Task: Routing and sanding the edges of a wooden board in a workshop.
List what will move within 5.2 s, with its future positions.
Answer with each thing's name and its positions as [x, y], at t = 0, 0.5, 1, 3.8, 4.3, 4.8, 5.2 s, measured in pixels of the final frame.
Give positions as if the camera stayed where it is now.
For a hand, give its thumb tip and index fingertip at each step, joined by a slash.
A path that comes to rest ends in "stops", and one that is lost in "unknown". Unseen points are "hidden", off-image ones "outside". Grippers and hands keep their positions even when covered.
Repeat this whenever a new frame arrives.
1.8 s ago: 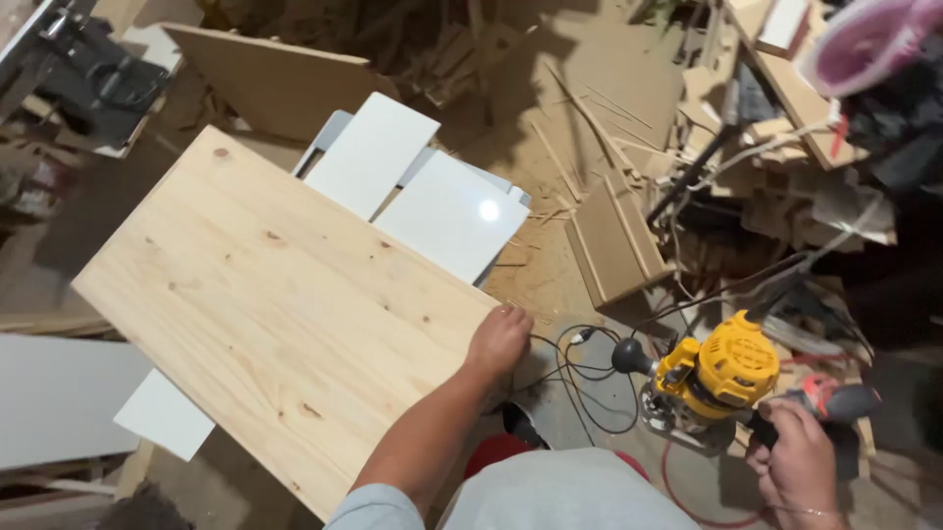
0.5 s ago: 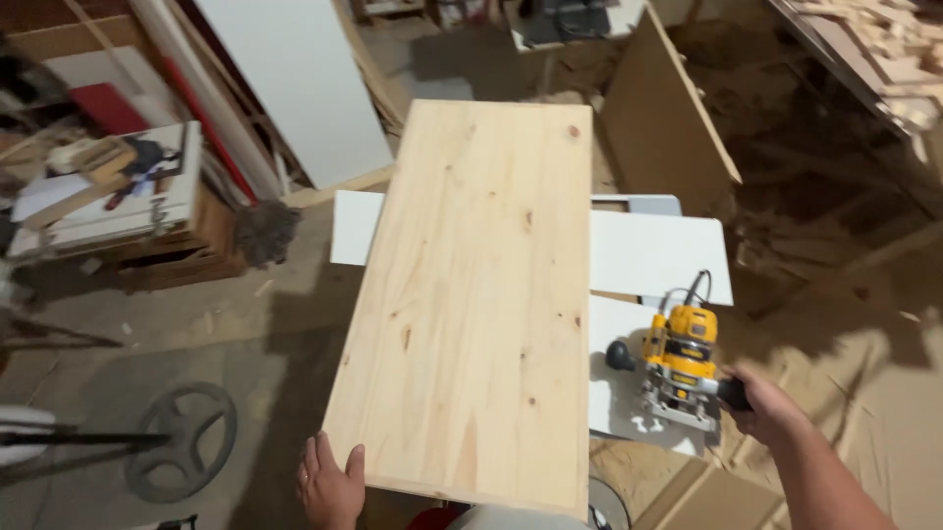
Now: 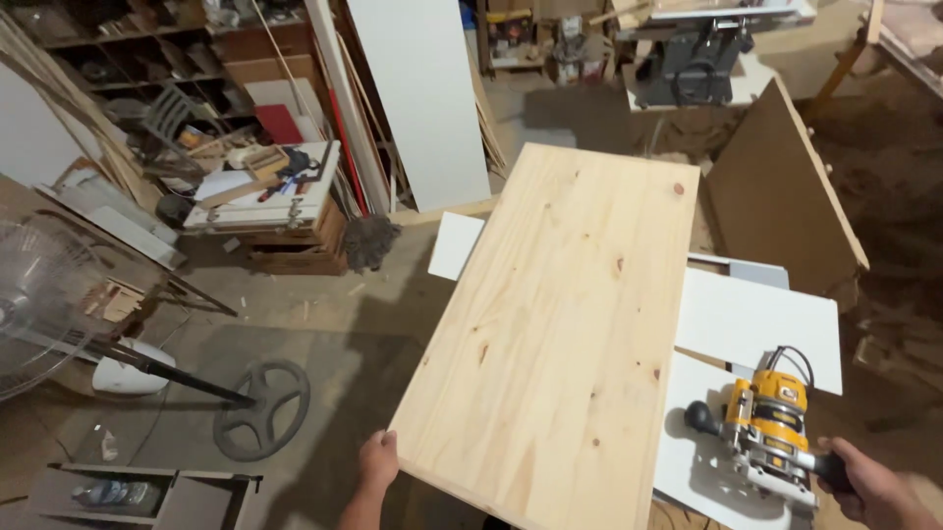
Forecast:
yellow corded plunge router: [771, 434] [765, 427] [763, 413] stops
large pine board: [563, 324] [552, 325] [552, 314] [553, 304] stops
sanding block with white face: outside outside outside outside outside outside [553, 506]
left hand: [390, 430]/[392, 437] [380, 431]/[386, 444] [431, 370]/[428, 400] unknown
right hand: [821, 436]/[819, 459] [843, 451]/[861, 477] [571, 516]/[622, 493] outside outside outside [536, 522]/[567, 507]

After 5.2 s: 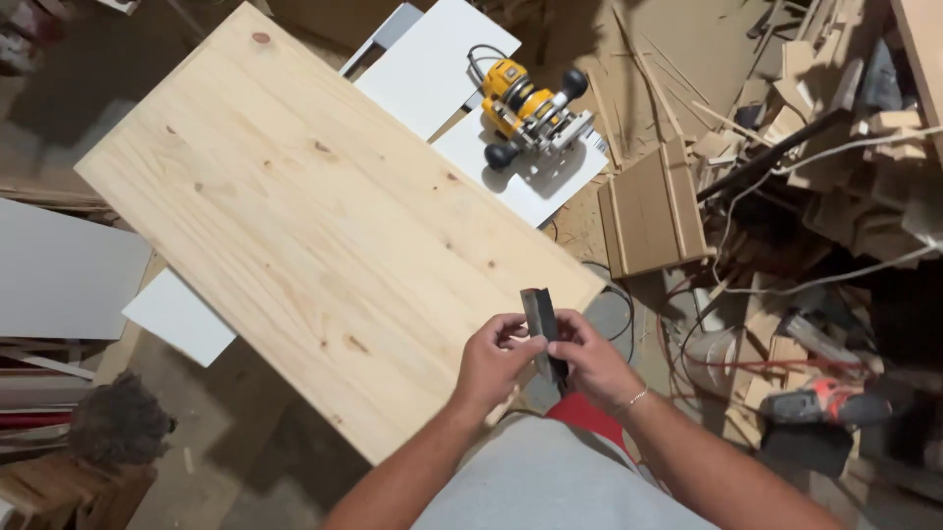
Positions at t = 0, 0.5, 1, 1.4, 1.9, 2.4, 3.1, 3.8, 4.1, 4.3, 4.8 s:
sanding block with white face: [541, 327] [514, 457] [511, 509] [458, 493] [469, 458] [594, 306] [451, 477] [463, 465] [528, 384] [607, 285] [601, 289]
left hand: [546, 337]/[521, 315] [506, 408]/[501, 410] [504, 466]/[492, 448] [446, 353]/[445, 296] [467, 342]/[464, 279] [470, 342]/[465, 276] stops
right hand: [547, 350]/[544, 313] [524, 461]/[513, 425] [494, 488]/[515, 467] [447, 472]/[482, 462] [457, 439]/[487, 431] [576, 293]/[605, 290] [442, 467]/[478, 450] [450, 456]/[486, 438] [514, 380]/[543, 368] [593, 279]/[617, 272] [589, 283]/[612, 278]

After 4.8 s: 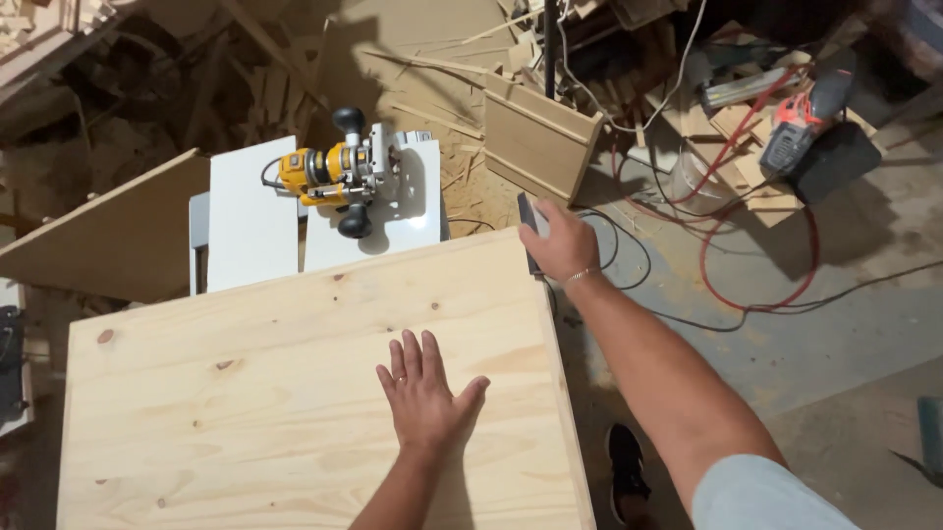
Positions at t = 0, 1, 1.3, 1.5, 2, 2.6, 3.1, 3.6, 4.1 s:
sanding block with white face: [532, 228] [534, 244] [543, 279] [537, 270] [561, 345] [568, 367] [578, 425] [568, 384] [563, 389]
right hand: [524, 233]/[538, 210] [528, 249]/[539, 223] [535, 279]/[545, 250] [531, 270]/[544, 241] [550, 335]/[560, 300] [556, 365]/[567, 330] [566, 413]/[576, 375] [556, 372]/[568, 335] [554, 381]/[564, 340]

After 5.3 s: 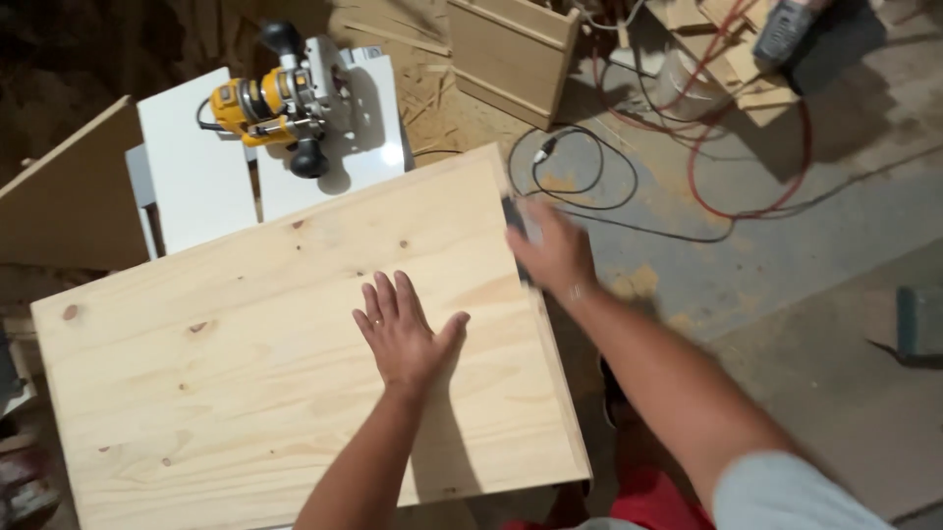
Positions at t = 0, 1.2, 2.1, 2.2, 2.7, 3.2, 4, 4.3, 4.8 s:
sanding block with white face: [522, 234] [495, 150] [495, 140] [504, 164] [568, 396] [520, 224] [492, 137] [566, 382] [717, 432]
left hand: [470, 322]/[400, 275] [467, 319]/[397, 274] [465, 317]/[395, 274] [465, 317]/[394, 273] [458, 312]/[391, 272] [460, 317]/[392, 273] [459, 312]/[392, 273] [458, 310]/[393, 270] [587, 485]/[602, 448]
right hand: [506, 235]/[521, 208] [482, 154]/[498, 130] [482, 146]/[494, 123] [497, 175]/[505, 153] [554, 400]/[565, 356] [501, 233]/[516, 202] [480, 147]/[490, 119] [562, 390]/[569, 347] [718, 450]/[727, 407]

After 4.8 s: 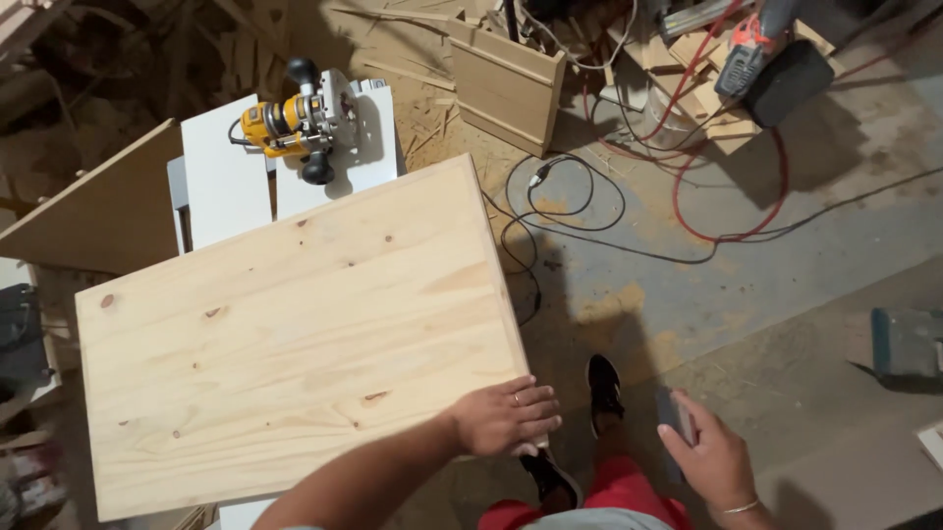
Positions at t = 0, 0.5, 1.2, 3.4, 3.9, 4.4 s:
yellow corded plunge router: [298, 119] [298, 119] [298, 119] [301, 121] [313, 107] [483, 78]
sanding block with white face: [676, 425] [704, 406] [682, 416] [423, 279] stops
left hand: [538, 446]/[556, 419] [503, 195]/[494, 175] [574, 529]/[574, 524] unknown
right hand: [667, 432]/[677, 395] [697, 407]/[705, 374] [670, 423]/[682, 384] [279, 85]/[302, 61] [305, 71]/[317, 67] [513, 28]/[517, 37]

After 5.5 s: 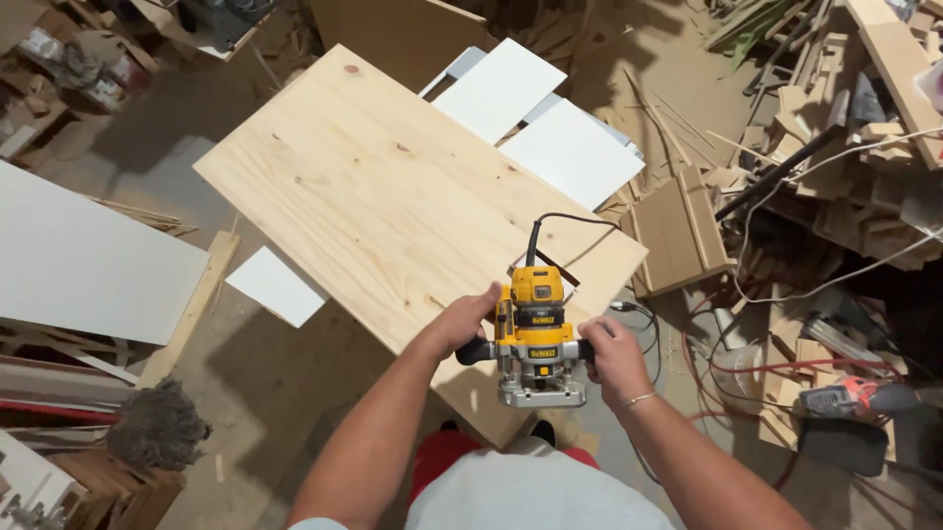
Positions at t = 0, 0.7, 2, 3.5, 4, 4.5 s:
yellow corded plunge router: [538, 336] [473, 328] [466, 353] [489, 311] [473, 375] [449, 354]
left hand: [504, 279]/[510, 315] [465, 315]/[455, 315] [453, 349]/[451, 341] [455, 352]/[448, 346] [435, 399]/[427, 392] [418, 385]/[403, 382]
right hand: [582, 328]/[581, 332] [521, 329]/[523, 333] [446, 299]/[507, 288] [450, 306]/[504, 264] [497, 298]/[528, 235] [783, 325]/[783, 315]

